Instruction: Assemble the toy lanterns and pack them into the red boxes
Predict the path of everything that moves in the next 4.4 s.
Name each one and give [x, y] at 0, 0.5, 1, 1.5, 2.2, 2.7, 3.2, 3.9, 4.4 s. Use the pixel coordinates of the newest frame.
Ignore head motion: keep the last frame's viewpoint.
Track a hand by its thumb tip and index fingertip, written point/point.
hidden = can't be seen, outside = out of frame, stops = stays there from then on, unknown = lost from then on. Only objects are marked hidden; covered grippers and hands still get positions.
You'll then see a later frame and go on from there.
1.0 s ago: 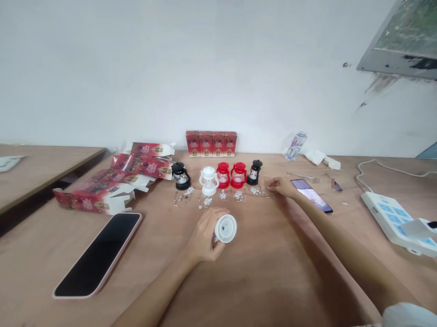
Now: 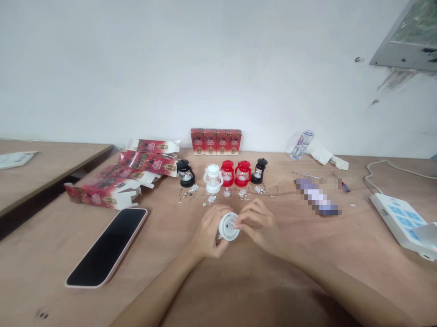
right hand: [236, 222]/[238, 227] [233, 223]/[236, 228] [237, 224]/[235, 228] [239, 223]/[234, 226] [237, 224]/[231, 224] [230, 219]/[234, 223] [229, 219]/[234, 222] [230, 230]/[230, 230] [236, 225]/[234, 226]

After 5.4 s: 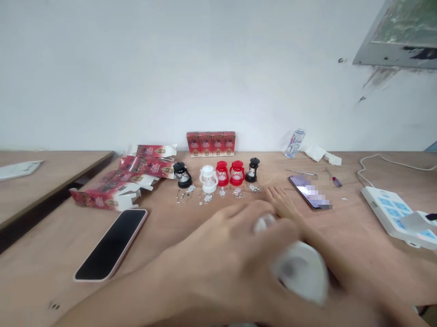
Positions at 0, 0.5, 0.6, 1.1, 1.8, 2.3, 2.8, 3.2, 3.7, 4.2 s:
white toy lantern: [294, 265] [232, 221] [222, 214] [213, 205] [215, 209] [218, 214] [219, 215] [219, 208] [228, 213] [227, 212]
thin wire lantern handle: [266, 189] [267, 189] [264, 197] [243, 203] [241, 207] [242, 209] [240, 210] [243, 203] [243, 189] hidden
right hand: [272, 193]/[265, 192] [272, 192]/[265, 189] [265, 194]/[258, 194] [247, 198]/[241, 203] [245, 203]/[240, 207] [246, 204]/[240, 207] [244, 206]/[238, 210] [241, 200]/[239, 206] [244, 186]/[242, 191] [235, 203]/[232, 197]

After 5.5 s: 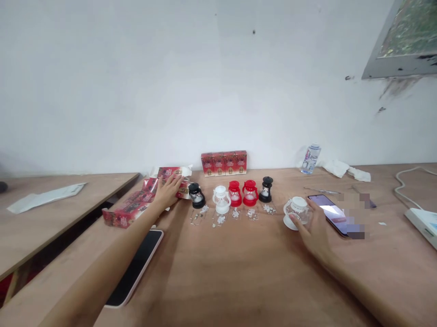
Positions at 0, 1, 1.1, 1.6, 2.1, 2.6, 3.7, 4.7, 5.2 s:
red cardboard lantern box: [171, 188] [240, 177] [242, 179] [243, 183] [244, 188] [243, 188] [244, 199] [226, 185] [245, 221]
left hand: [175, 193]/[184, 180] [241, 197]/[235, 157] [239, 199]/[237, 159] [236, 199]/[251, 178] [234, 201]/[254, 187] [254, 196]/[244, 170] [257, 204]/[251, 188] [228, 195]/[213, 160] [249, 235]/[236, 200]
right hand: [293, 215]/[303, 201] [264, 178]/[254, 176] [268, 176]/[260, 188] [263, 185]/[252, 175] [265, 182]/[260, 171] [264, 177]/[260, 176] [255, 195]/[256, 184] [243, 228]/[232, 215] [295, 213]/[301, 193]

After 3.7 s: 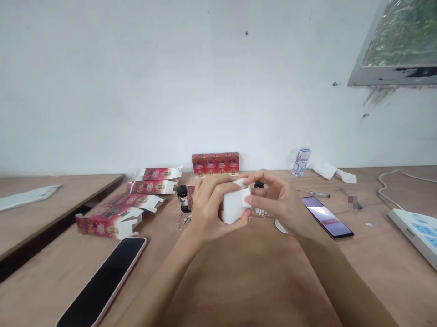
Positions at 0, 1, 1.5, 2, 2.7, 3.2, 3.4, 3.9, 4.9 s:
white toy lantern: [282, 224] [282, 224] [289, 213] [246, 225] [242, 226] [246, 236] [242, 243] hidden hidden
red cardboard lantern box: [233, 203] [216, 187] [236, 225] [237, 231] [239, 240] [242, 240] [243, 243] [241, 253] [260, 214]
left hand: [247, 207]/[241, 190] [217, 198]/[202, 161] [239, 240]/[226, 204] unknown
right hand: [245, 198]/[246, 186] [233, 234]/[220, 220] [287, 217]/[293, 196] [257, 217]/[246, 209] [241, 240]/[242, 217] [250, 241]/[246, 236] [259, 228]/[245, 231] [246, 232]/[244, 200] [268, 220]/[264, 186]

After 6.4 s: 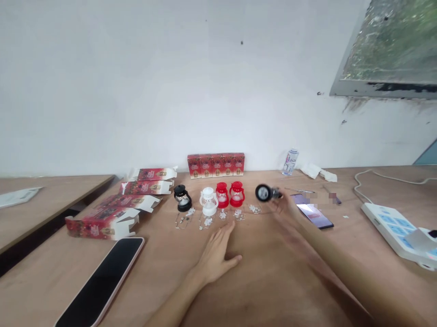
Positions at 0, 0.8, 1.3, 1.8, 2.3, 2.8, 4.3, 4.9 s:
black toy lantern: [267, 193] [224, 241] [221, 235] [222, 237] stops
small silver button battery: hidden hidden hidden [253, 210] [248, 220] [240, 235] [234, 237] [231, 240]
left hand: [239, 257]/[236, 223] [224, 242]/[226, 228] [220, 239]/[218, 225] [221, 240]/[220, 227] [222, 240]/[223, 227] stops
right hand: [275, 190]/[268, 190] [252, 206]/[250, 197] [258, 209]/[256, 208] [256, 209]/[255, 210] [257, 206]/[256, 209] [247, 236]/[241, 237] [240, 241]/[236, 240] [235, 245]/[231, 243]

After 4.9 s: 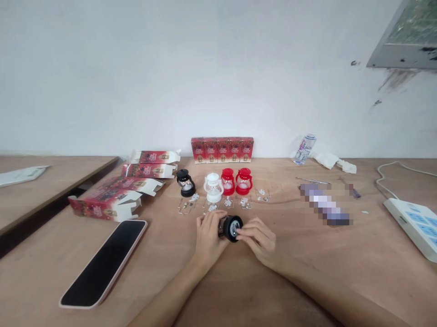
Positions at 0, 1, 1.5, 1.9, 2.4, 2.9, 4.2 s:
small silver button battery: hidden hidden hidden [264, 199] [247, 222] [234, 229] hidden
right hand: [241, 236]/[237, 234] [245, 232]/[235, 235] [266, 201]/[262, 196] [267, 197]/[265, 198] [252, 224]/[248, 223] [241, 231]/[231, 230] [247, 220]/[248, 222]

